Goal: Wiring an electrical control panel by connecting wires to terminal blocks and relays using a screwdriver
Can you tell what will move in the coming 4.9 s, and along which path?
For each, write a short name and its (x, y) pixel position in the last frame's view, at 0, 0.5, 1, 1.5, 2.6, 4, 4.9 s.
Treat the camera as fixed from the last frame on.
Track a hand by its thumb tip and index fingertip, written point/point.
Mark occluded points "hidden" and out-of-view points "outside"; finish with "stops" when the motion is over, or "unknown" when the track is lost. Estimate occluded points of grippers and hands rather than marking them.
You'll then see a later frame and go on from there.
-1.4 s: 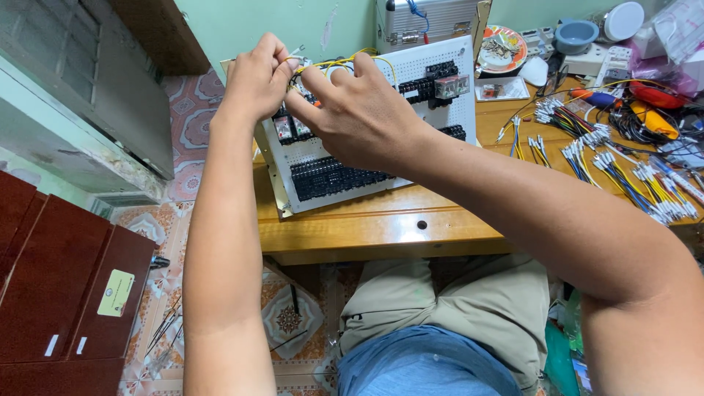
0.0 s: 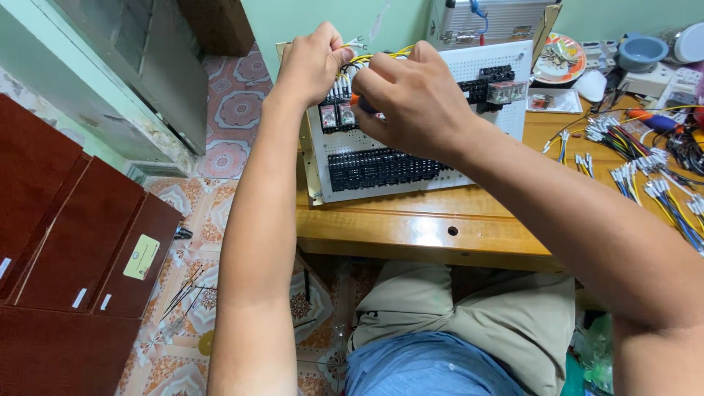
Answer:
short yellow wire with white ends: (347, 48) (345, 46) (345, 46) (344, 44) (336, 34) (288, 158) (391, 217)
left hand: (348, 50)/(335, 54) (348, 49)/(336, 53) (347, 49)/(335, 53) (347, 48)/(334, 52) (342, 33)/(330, 38) (295, 155)/(281, 160) (400, 225)/(391, 224)
right hand: (357, 99)/(372, 93) (353, 107)/(347, 102) (347, 102)/(336, 103) (340, 113)/(327, 112) (351, 109)/(337, 111) (335, 113)/(341, 102) (352, 105)/(340, 104)

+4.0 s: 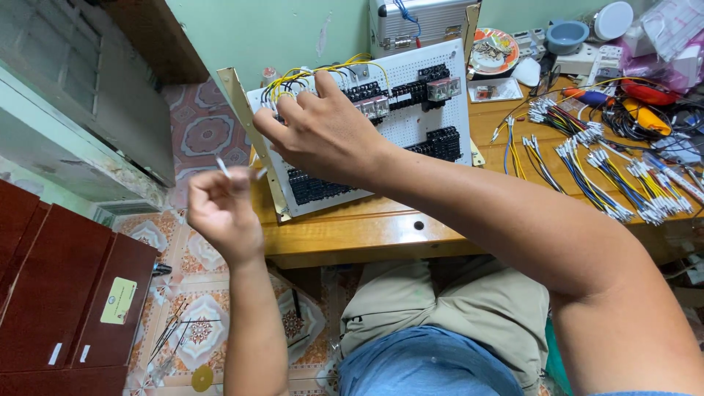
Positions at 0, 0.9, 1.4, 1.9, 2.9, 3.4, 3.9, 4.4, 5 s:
orange and blue screwdriver: hidden hidden (436, 171) (495, 229) (504, 226) stops
short yellow wire with white ends: (233, 178) (354, 220) (358, 220) (455, 212) (460, 207) (459, 204) (452, 203) (448, 207) (456, 204)
left hand: (238, 174)/(228, 181) (364, 227)/(355, 228) (366, 221)/(364, 223) (452, 213)/(454, 210) (454, 210)/(453, 210) (449, 211)/(446, 207) (452, 209)/(445, 203) (443, 192)/(433, 194) (457, 201)/(452, 195)
right hand: (272, 130)/(275, 119) (286, 120)/(274, 121) (413, 154)/(421, 165) (464, 210)/(464, 207) (473, 195)/(476, 201) (473, 195)/(475, 201) (474, 193)/(476, 200) (465, 202)/(467, 208) (470, 202)/(472, 206)

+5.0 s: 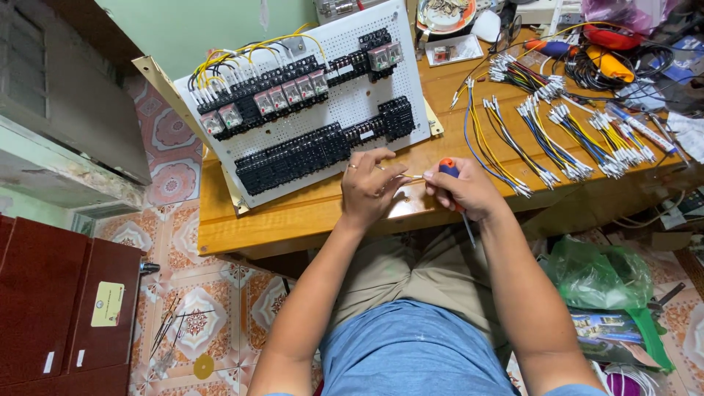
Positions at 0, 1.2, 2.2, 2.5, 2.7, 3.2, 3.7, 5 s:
orange and blue screwdriver: (458, 198) outside (684, 157) (702, 153) (673, 158) (395, 106) (198, 99) hidden
short yellow wire with white ends: (409, 178) (660, 144) (641, 141) (637, 136) (637, 136) hidden hidden hidden
short yellow wire with white ends: hidden hidden hidden hidden hidden hidden (210, 60) (208, 45)
left hand: (408, 176)/(403, 170) (412, 177)/(389, 142) (413, 171)/(399, 145) (408, 168)/(394, 146) (350, 162)/(345, 154) (175, 59)/(162, 55) (222, 66)/(211, 58) (214, 55)/(201, 60)
right hand: (424, 175)/(427, 178) (672, 152)/(673, 159) (651, 152)/(656, 163) (672, 149)/(675, 145) (654, 163)/(644, 133) (378, 113)/(373, 91) (197, 103)/(186, 89) (184, 144)/(165, 143)

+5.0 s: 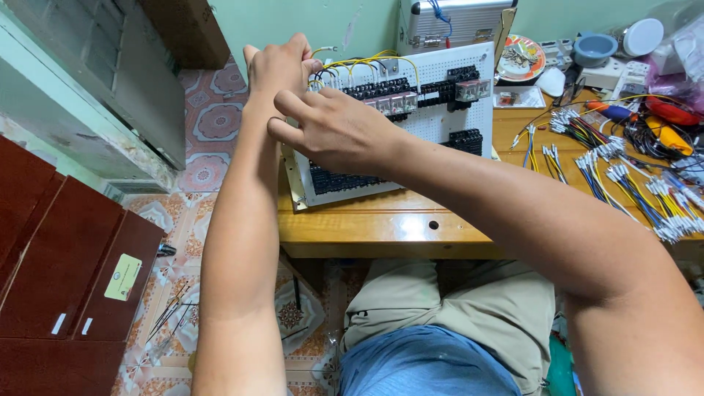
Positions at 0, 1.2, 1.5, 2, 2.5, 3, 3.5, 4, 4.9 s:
orange and blue screwdriver: hidden hidden hidden hidden hidden (409, 159) (498, 229) (488, 231) (486, 230)
short yellow wire with white ends: (315, 52) (311, 43) (311, 45) (310, 44) (310, 43) (287, 45) (466, 203) stops
left hand: (317, 61)/(304, 63) (313, 53)/(299, 54) (312, 57)/(299, 56) (312, 56)/(298, 55) (312, 54)/(300, 55) (293, 48)/(283, 54) (471, 213)/(466, 210) (457, 200)/(462, 199) (458, 198)/(460, 200)
right hand: (301, 132)/(289, 128) (309, 113)/(312, 118) (307, 110)/(295, 107) (309, 106)/(298, 103) (305, 111)/(299, 114) (384, 157)/(408, 152) (478, 187)/(469, 193) (481, 189)/(478, 191) (473, 190)/(472, 188)

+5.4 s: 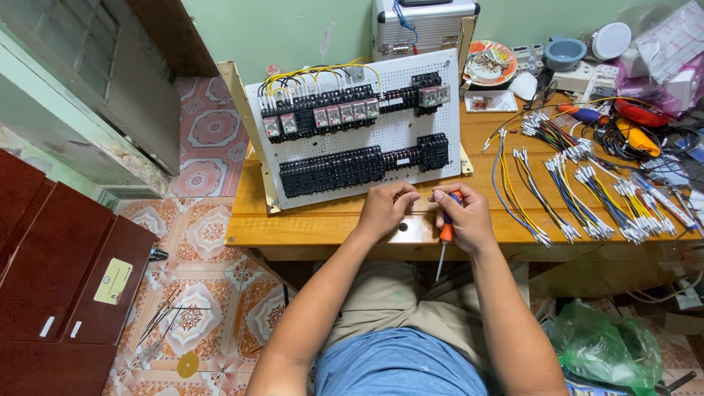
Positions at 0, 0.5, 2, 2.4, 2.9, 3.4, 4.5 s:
orange and blue screwdriver: (447, 231) (451, 231) (451, 231) (479, 246) (699, 250) (644, 147) hidden
short yellow wire with white ends: (425, 198) (422, 194) (421, 191) (425, 212) (655, 217) hidden hidden
left hand: (418, 194)/(418, 197) (412, 192)/(411, 195) (403, 184)/(398, 188) (417, 197)/(407, 194) (427, 207)/(421, 195) (431, 209)/(426, 204) (434, 208)/(429, 208)
right hand: (435, 193)/(434, 188) (440, 192)/(439, 186) (442, 189)/(442, 191) (445, 235)/(449, 235) (664, 235)/(669, 235) (620, 145)/(623, 146) (591, 142)/(596, 143)

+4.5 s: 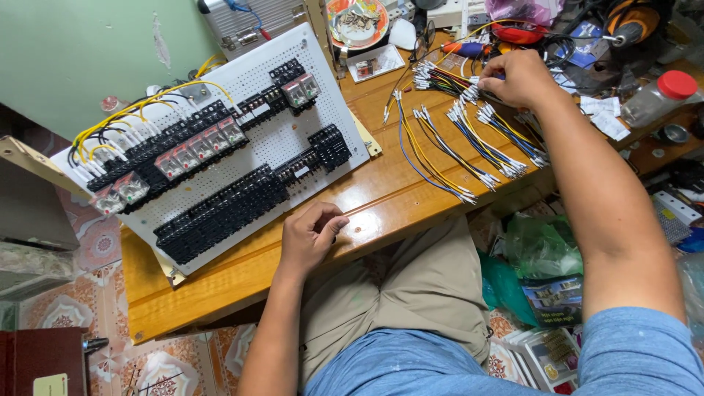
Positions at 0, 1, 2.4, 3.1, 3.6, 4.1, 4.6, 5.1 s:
orange and blue screwdriver: hidden (553, 94) (618, 187) (619, 162) (520, 108) stops
short jumper wire with white sleeves: (460, 79) (503, 91) (560, 134) (559, 126) hidden hidden hidden hidden
right hand: (479, 81)/(484, 81) (524, 94)/(528, 96) (575, 148)/(580, 151) (576, 123)/(579, 128) (480, 83)/(485, 85) (476, 79)/(481, 81) (474, 79)/(481, 81) (474, 80)/(486, 80)

